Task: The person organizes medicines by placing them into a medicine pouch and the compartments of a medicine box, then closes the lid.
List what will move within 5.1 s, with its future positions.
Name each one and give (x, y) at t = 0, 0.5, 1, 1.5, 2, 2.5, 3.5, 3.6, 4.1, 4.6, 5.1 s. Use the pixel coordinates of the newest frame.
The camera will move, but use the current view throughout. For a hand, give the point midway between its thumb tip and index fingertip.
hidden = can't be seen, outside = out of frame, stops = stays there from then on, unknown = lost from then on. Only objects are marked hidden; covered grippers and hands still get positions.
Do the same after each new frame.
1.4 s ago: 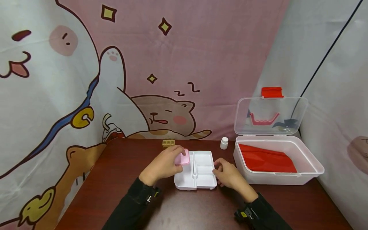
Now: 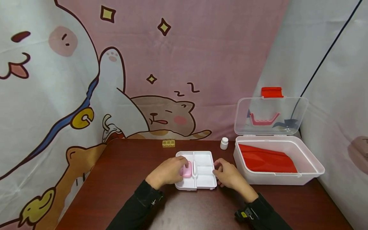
yellow rectangular pill case: (168, 144) (168, 144) (168, 144) (168, 144) (171, 144) (170, 144) (202, 162) (204, 166) (206, 177) (208, 181) (209, 181)
left hand: (186, 173) (188, 171) (183, 159) (175, 142) (173, 143) (171, 144) (204, 162) (205, 166) (207, 178) (208, 182) (209, 182)

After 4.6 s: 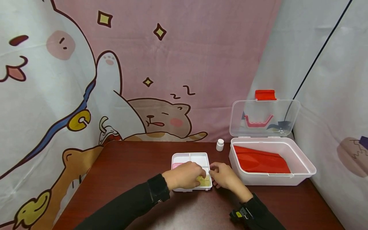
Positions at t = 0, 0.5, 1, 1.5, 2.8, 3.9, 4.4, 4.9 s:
left hand: (203, 182) (204, 183) (205, 180) (191, 157) (175, 162) stops
right hand: (211, 172) (211, 172) (211, 172) (211, 172) (211, 171) (206, 140) (214, 140) (217, 143)

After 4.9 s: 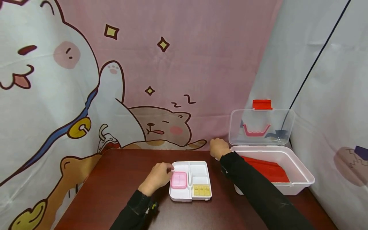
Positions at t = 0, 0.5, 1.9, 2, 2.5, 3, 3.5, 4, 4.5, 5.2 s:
pink square pill case: (179, 180) (179, 180) (179, 180) (179, 180) (179, 180) (179, 180) (179, 180) (179, 180) (178, 177) (197, 161)
yellow rectangular pill case: (202, 190) (202, 190) (202, 190) (202, 190) (202, 190) (202, 190) (202, 190) (202, 190) (201, 187) (226, 171)
small white medicine bottle: hidden (215, 157) (196, 167) (196, 167) (196, 168) (198, 169) (198, 169) (198, 169) (198, 167) (218, 150)
white compartment tray: (190, 181) (190, 181) (190, 181) (190, 181) (190, 181) (190, 181) (190, 181) (190, 179) (189, 178) (211, 161)
left hand: (175, 172) (175, 172) (175, 172) (175, 172) (175, 172) (174, 170) (174, 177) (174, 180) (173, 180) (192, 162)
right hand: (216, 150) (216, 152) (198, 169) (198, 169) (198, 170) (199, 160) (210, 168) (211, 175) (210, 174) (232, 154)

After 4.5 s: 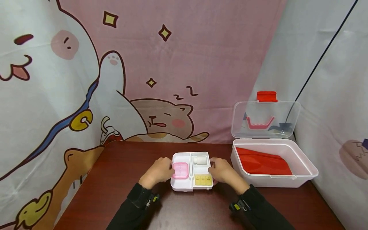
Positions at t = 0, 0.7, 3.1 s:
pink square pill case: (180, 171) (200, 154) (249, 154)
yellow rectangular pill case: (204, 180) (228, 164) (279, 165)
small white medicine bottle: (200, 160) (221, 143) (268, 144)
white compartment tray: (191, 171) (213, 155) (263, 155)
left hand: (175, 173) (194, 156) (243, 159)
right hand: (212, 167) (235, 148) unknown

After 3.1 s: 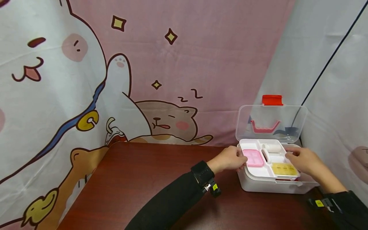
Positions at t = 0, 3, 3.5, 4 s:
pink square pill case: (253, 158) (248, 162) (244, 161) (232, 162)
yellow rectangular pill case: (284, 169) (278, 174) (273, 174) (260, 176)
small white medicine bottle: (272, 148) (268, 153) (264, 153) (253, 156)
white compartment tray: (267, 158) (262, 163) (258, 163) (245, 164)
white medicine box with clear lid and red latch: (279, 168) (279, 170) (273, 171) (261, 173)
left hand: (247, 163) (241, 144) (237, 144) (225, 145)

